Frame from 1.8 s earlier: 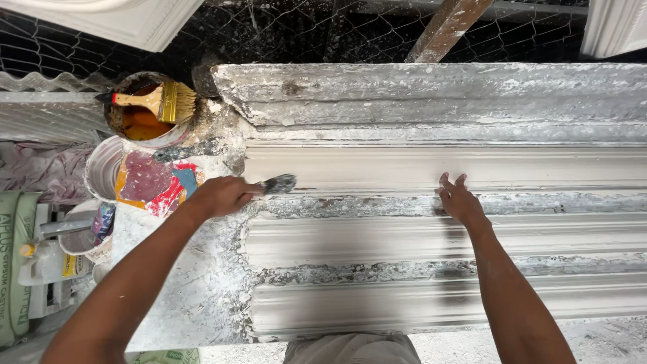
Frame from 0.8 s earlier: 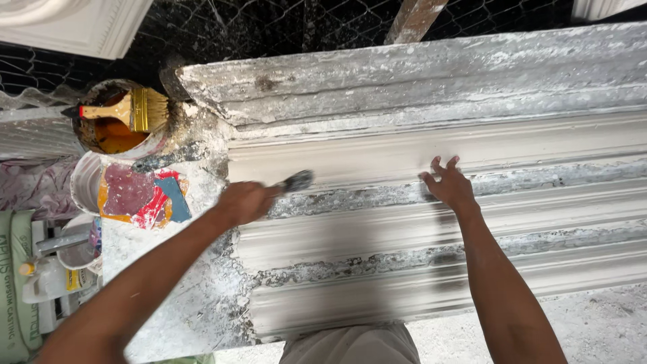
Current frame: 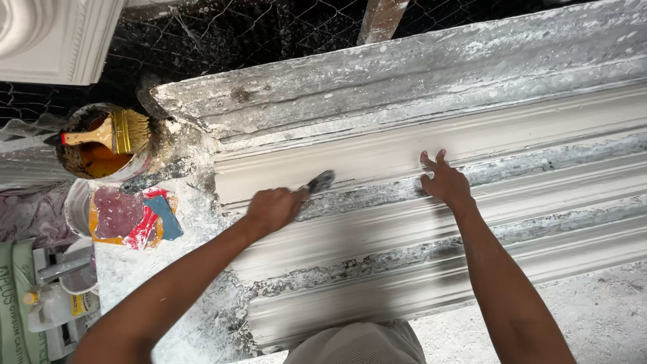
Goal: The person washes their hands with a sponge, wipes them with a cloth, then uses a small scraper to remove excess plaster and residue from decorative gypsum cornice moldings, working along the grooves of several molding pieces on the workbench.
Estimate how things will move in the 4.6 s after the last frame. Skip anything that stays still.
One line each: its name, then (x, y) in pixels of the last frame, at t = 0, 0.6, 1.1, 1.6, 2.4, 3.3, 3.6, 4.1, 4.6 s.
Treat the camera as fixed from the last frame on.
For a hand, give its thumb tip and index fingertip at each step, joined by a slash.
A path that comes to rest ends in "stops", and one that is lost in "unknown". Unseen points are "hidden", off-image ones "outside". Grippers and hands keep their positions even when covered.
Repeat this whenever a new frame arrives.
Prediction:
small metal scraper: (315, 185) (327, 180) (352, 172) (385, 167) (430, 164) (427, 165) (481, 155) (477, 153) (498, 150)
left hand: (302, 202)/(306, 197) (316, 195)/(324, 188) (338, 185)/(346, 183) (364, 185)/(370, 179) (414, 182)/(416, 178) (417, 184)/(424, 176) (464, 173)/(468, 165) (468, 173)/(472, 165) (489, 167)/(494, 157)
right hand: (422, 178)/(422, 153) (423, 177)/(418, 150) (482, 166)/(483, 145) (494, 154)/(510, 126) (523, 159)/(512, 132) (517, 166)/(507, 136) (543, 150)/(535, 129) (592, 134)/(619, 116) (597, 133)/(627, 115)

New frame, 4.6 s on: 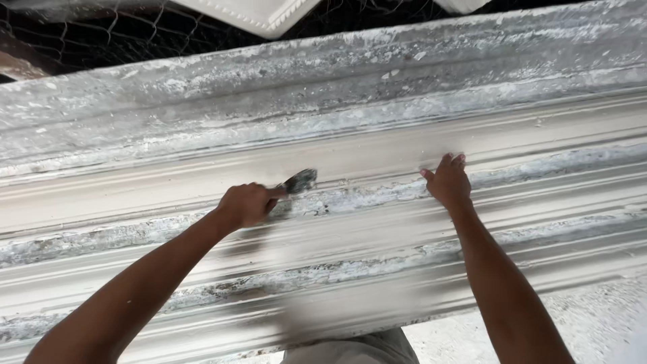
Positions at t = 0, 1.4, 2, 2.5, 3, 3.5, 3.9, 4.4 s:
small metal scraper: (294, 185) (337, 176) (395, 168) (396, 169) (424, 165) (461, 159) (474, 159) (488, 157)
left hand: (278, 203)/(293, 191) (332, 195)/(340, 184) (374, 188)/(382, 180) (389, 186)/(394, 178) (408, 183)/(416, 175) (439, 178)/(444, 172) (450, 178)/(454, 171) (474, 171)/(475, 167)
right hand: (419, 168)/(452, 149) (491, 160)/(511, 139) (494, 159)/(514, 139) (494, 160)/(515, 140) (493, 161)/(514, 141) (505, 162)/(508, 145) (563, 158)/(572, 137) (568, 159)/(569, 142)

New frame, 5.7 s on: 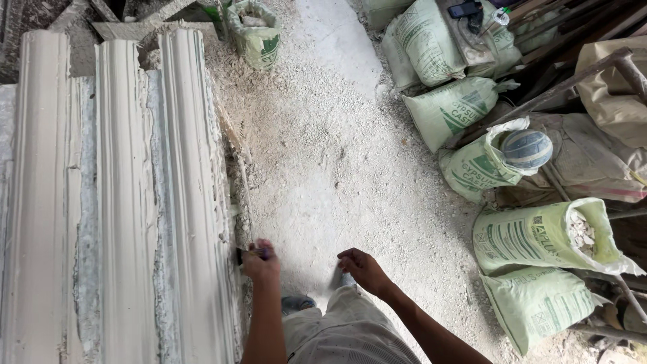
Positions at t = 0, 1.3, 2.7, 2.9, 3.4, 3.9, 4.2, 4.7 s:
small metal scraper: (248, 254) (86, 299) (72, 306) (73, 310) (76, 254) (77, 202) (71, 199) (75, 154)
left hand: (241, 244)/(247, 240) (110, 322)/(88, 318) (94, 331)/(93, 319) (92, 330)/(91, 318) (94, 281)/(90, 273) (97, 227)/(93, 219) (89, 218)/(88, 213) (95, 178)/(91, 173)
right hand: (343, 259)/(339, 257) (227, 220)/(227, 219) (83, 213)/(65, 207) (91, 176)/(74, 171) (75, 101)/(51, 94) (78, 94)/(47, 91) (77, 89)/(48, 90) (83, 87)/(59, 91)

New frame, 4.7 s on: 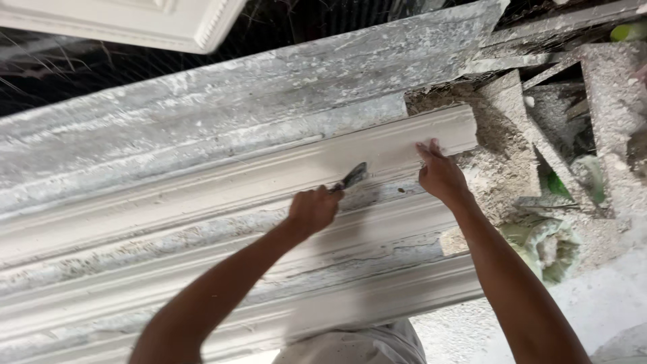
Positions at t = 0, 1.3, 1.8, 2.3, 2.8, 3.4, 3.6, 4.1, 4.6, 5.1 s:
small metal scraper: (350, 179) (411, 168) (467, 158) (376, 192) (310, 209) (240, 227) (310, 198) (376, 182) (403, 172) (384, 182)
long gypsum cornice molding: (243, 187) (243, 187) (243, 187) (243, 187) (241, 175) (241, 169) stops
left hand: (325, 205)/(332, 196) (410, 191)/(406, 188) (457, 184)/(453, 185) (371, 215)/(368, 192) (304, 236)/(300, 219) (227, 245)/(244, 230) (285, 218)/(298, 208) (351, 199)/(357, 193) (389, 192)/(389, 182) (368, 196)/(376, 186)
right hand: (428, 165)/(421, 141) (478, 159)/(470, 140) (489, 163)/(486, 151) (477, 142)/(471, 141) (460, 99)/(465, 115) (473, 147)/(471, 147) (461, 149)/(457, 147) (448, 155)/(447, 149) (443, 157)/(442, 155) (454, 115)/(459, 106)

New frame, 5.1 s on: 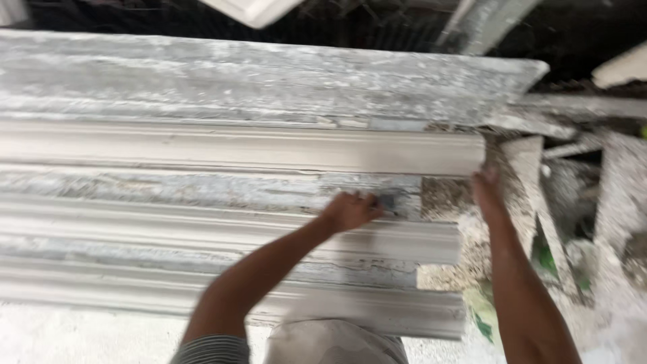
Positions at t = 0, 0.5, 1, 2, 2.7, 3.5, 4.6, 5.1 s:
small metal scraper: (384, 202) (288, 207) (248, 267) (31, 358) outside outside outside outside
left hand: (365, 210)/(375, 204) (286, 234)/(279, 221) (248, 286)/(241, 270) (36, 356)/(40, 354) outside outside outside outside
right hand: (469, 161)/(476, 154) (472, 159)/(471, 161) (374, 175)/(389, 156) (34, 330)/(43, 324) outside outside outside outside

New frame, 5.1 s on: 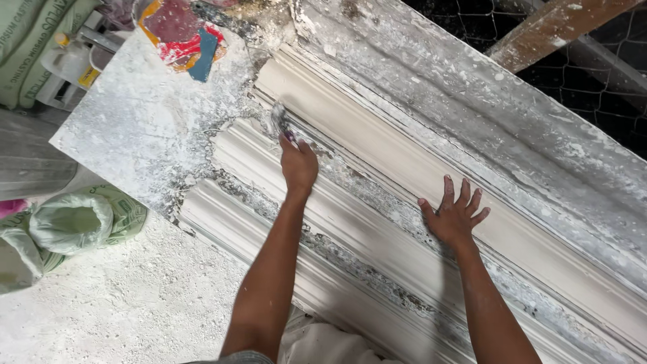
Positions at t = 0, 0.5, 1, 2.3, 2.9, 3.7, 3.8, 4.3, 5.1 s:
small metal scraper: (282, 122) (280, 119) (324, 162) (389, 194) (411, 209) (404, 217) (399, 221) (431, 223) (464, 249)
left hand: (317, 151)/(295, 146) (289, 123)/(272, 118) (309, 178)/(311, 161) (368, 199)/(376, 200) (392, 216)/(396, 213) (393, 249)/(392, 226) (387, 249)/(381, 223) (408, 235)/(415, 222) (443, 261)/(448, 256)
right hand: (419, 202)/(448, 179) (420, 202)/(448, 177) (418, 194)/(445, 170) (449, 248)/(475, 243) (457, 254)/(471, 243) (464, 225)/(456, 208) (464, 227)/(457, 209) (525, 288)/(540, 273) (536, 304)/(540, 287)

